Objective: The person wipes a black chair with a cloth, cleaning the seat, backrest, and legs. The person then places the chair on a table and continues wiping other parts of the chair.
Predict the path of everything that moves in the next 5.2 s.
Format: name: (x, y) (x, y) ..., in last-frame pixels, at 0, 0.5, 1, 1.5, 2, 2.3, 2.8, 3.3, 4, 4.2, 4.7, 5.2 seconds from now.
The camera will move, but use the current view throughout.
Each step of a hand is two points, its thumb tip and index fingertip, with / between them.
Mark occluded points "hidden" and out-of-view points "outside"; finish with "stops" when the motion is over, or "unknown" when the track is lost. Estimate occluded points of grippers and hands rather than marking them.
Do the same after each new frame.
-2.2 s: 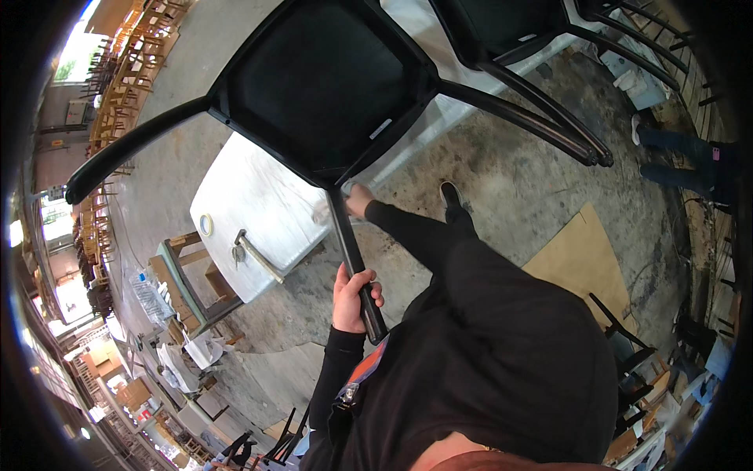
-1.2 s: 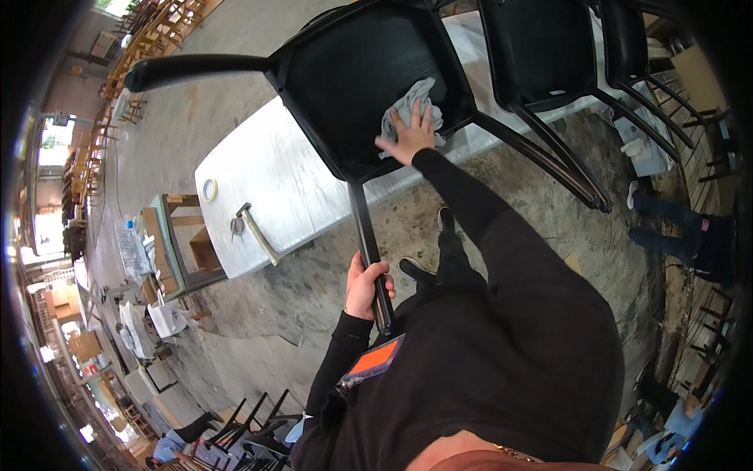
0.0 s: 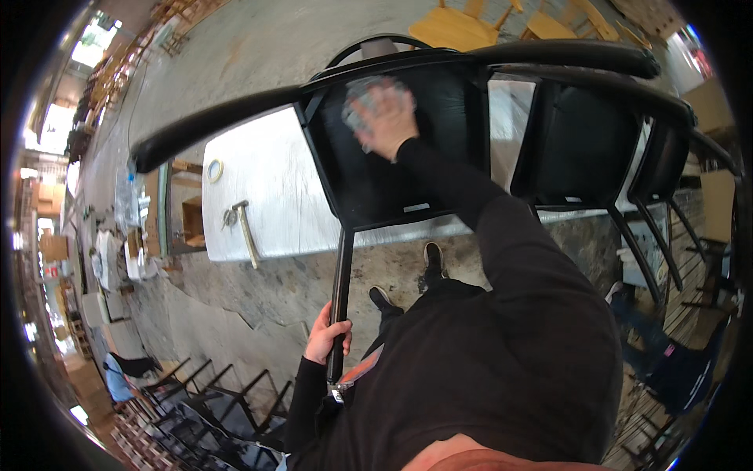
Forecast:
black wooden chair: (394, 159) (399, 143) (393, 139) (389, 136) (392, 137) (407, 103) (358, 51) (349, 38) (319, 61) (315, 56) (309, 71) (364, 73)
grey cloth: (374, 104) (480, 91) (479, 108) (491, 190) (392, 70) (331, 83) (361, 53) (365, 46) (309, 113) (343, 58) (309, 120) (330, 67)
left hand: (348, 325)/(344, 301) (342, 322)/(339, 311) (335, 311)/(334, 300) (341, 312)/(340, 308) (215, 132)/(168, 101) (182, 117)/(188, 125) (252, 120)/(244, 120) (250, 125)/(241, 119) (222, 105)/(226, 123) (224, 109)/(233, 122) (228, 122)/(239, 130) (233, 140)/(244, 131)
right hand: (368, 140)/(355, 115) (467, 110)/(487, 88) (484, 95)/(480, 103) (484, 170)/(491, 179) (375, 56)/(394, 57) (323, 78)/(328, 67) (369, 76)/(362, 70) (369, 60)/(365, 49) (304, 109)/(317, 104) (344, 58)/(351, 53) (308, 123)/(315, 118) (335, 70)/(338, 69)

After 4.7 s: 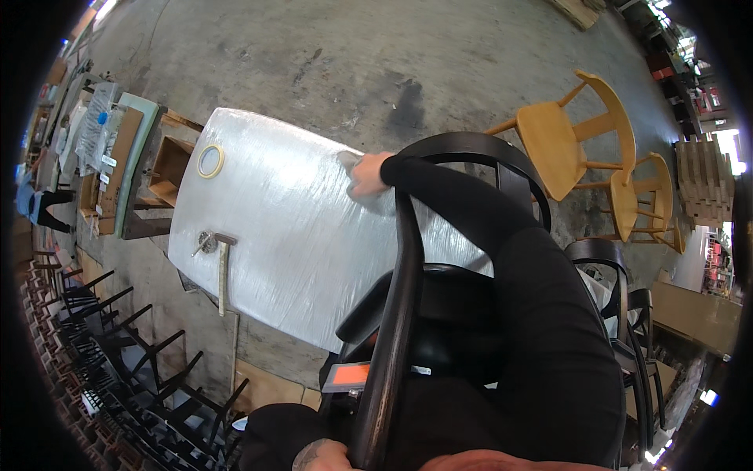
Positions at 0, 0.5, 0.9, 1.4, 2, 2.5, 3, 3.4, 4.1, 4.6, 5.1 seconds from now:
black wooden chair: (453, 300) (499, 318) (508, 321) (512, 322) (502, 320) (495, 318) (491, 322) (490, 321) (461, 309) (457, 301) (516, 329)
grey cloth: (362, 183) (431, 135) (539, 210) (513, 148) (393, 156) (453, 137) (426, 138) (450, 135) (374, 168) (369, 177) (494, 145)
right hand: (360, 192)/(369, 180) (437, 149)/(438, 140) (539, 206)/(533, 210) (508, 156)/(508, 153) (407, 175)/(385, 159) (464, 165)/(439, 138) (455, 169)/(423, 145) (472, 165)/(442, 135) (387, 186)/(380, 173) (371, 194)/(370, 169) (495, 167)/(489, 140)

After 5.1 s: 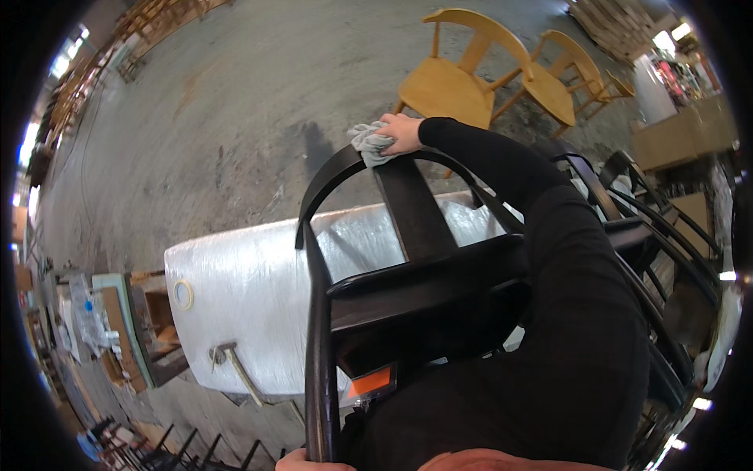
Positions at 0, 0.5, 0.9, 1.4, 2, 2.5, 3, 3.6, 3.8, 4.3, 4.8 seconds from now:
black wooden chair: (424, 300) (448, 295) (437, 291) (427, 292) (429, 289) (428, 289) (455, 340) (447, 377) (433, 350) (440, 369) (432, 324)
grey cloth: (372, 142) (427, 148) (446, 158) (480, 189) (483, 198) (480, 198) (351, 149) (389, 275) (391, 291) (356, 393) (396, 362)
left hand: outside outside outside outside outside outside outside (333, 447)/(321, 452) (329, 424)/(299, 413) outside/(377, 463) outside/(364, 470)
right hand: (384, 160)/(366, 141) (435, 166)/(418, 140) (445, 178)/(442, 145) (476, 195)/(473, 188) (478, 199)/(484, 189) (484, 193)/(489, 191) (350, 175)/(359, 162) (389, 292)/(373, 283) (396, 318)/(376, 318) (359, 414)/(355, 396) (399, 355)/(406, 340)

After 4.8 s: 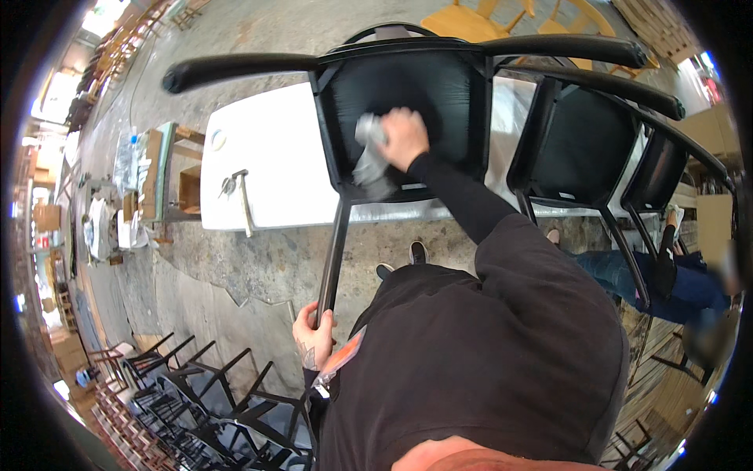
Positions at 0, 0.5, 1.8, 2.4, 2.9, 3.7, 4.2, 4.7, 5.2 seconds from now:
grey cloth: (372, 153) (390, 129) (353, 103) (448, 168) (453, 171) (461, 165) (466, 140) (464, 153) (431, 166)
right hand: (374, 144)/(382, 129) (406, 152)/(392, 133) (355, 122)/(355, 116) (426, 184)/(433, 182) (426, 185)/(433, 186) (447, 180)/(453, 179) (464, 150)/(469, 144) (459, 158)/(464, 154) (439, 169)/(431, 161)

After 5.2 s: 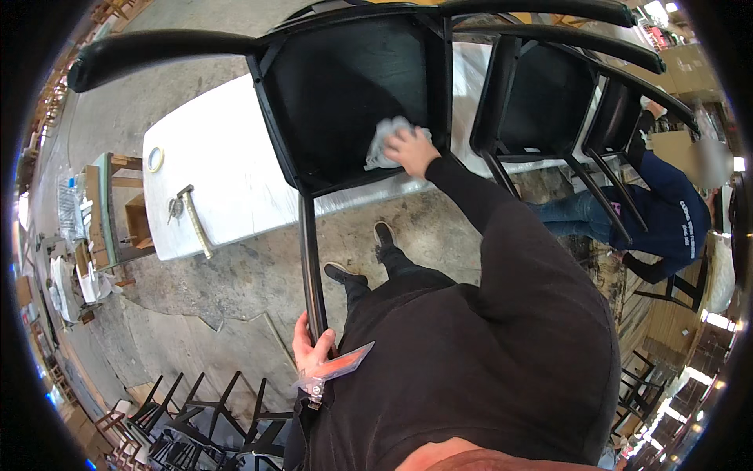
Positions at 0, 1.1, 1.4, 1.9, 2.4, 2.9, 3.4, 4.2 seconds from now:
black wooden chair: (353, 100) (357, 103) (354, 104) (360, 102) (362, 97) (375, 102) stops
grey cloth: (389, 141) (307, 209) (301, 297) (281, 362) (474, 312) (521, 340) (473, 179) (398, 158)
left hand: (329, 331)/(308, 310) (274, 331)/(270, 314) (272, 333)/(266, 308) (312, 309)/(302, 286) (316, 300)/(303, 285) (483, 297)/(487, 286) (445, 143)/(433, 132) (401, 148)/(399, 129)
right hand: (399, 143)/(388, 136) (305, 234)/(297, 220) (307, 308)/(297, 292) (316, 308)/(301, 311) (448, 288)/(448, 281) (491, 346)/(476, 321) (483, 287)/(480, 276) (412, 337)/(411, 340)

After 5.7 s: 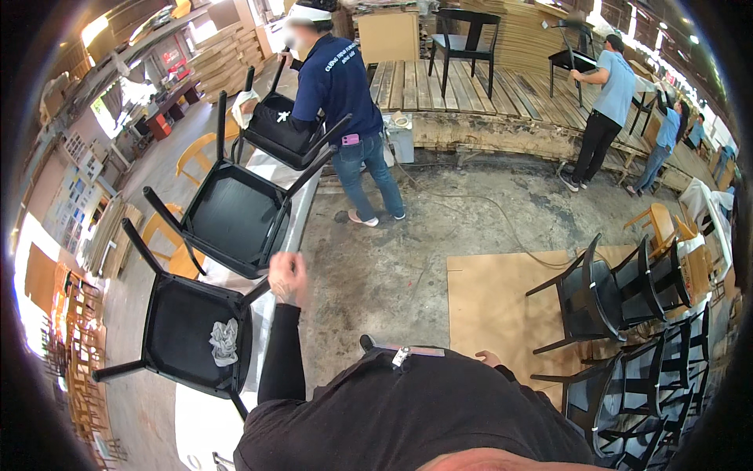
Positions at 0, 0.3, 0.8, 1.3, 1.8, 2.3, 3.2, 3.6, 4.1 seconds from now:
left hand: (305, 256)/(301, 263) (299, 238)/(289, 245) (289, 248)/(279, 251) (290, 245)/(279, 249) stops
right hand: (479, 366)/(478, 354) (489, 369)/(490, 362) (486, 379)/(487, 377) (481, 371)/(483, 366) stops

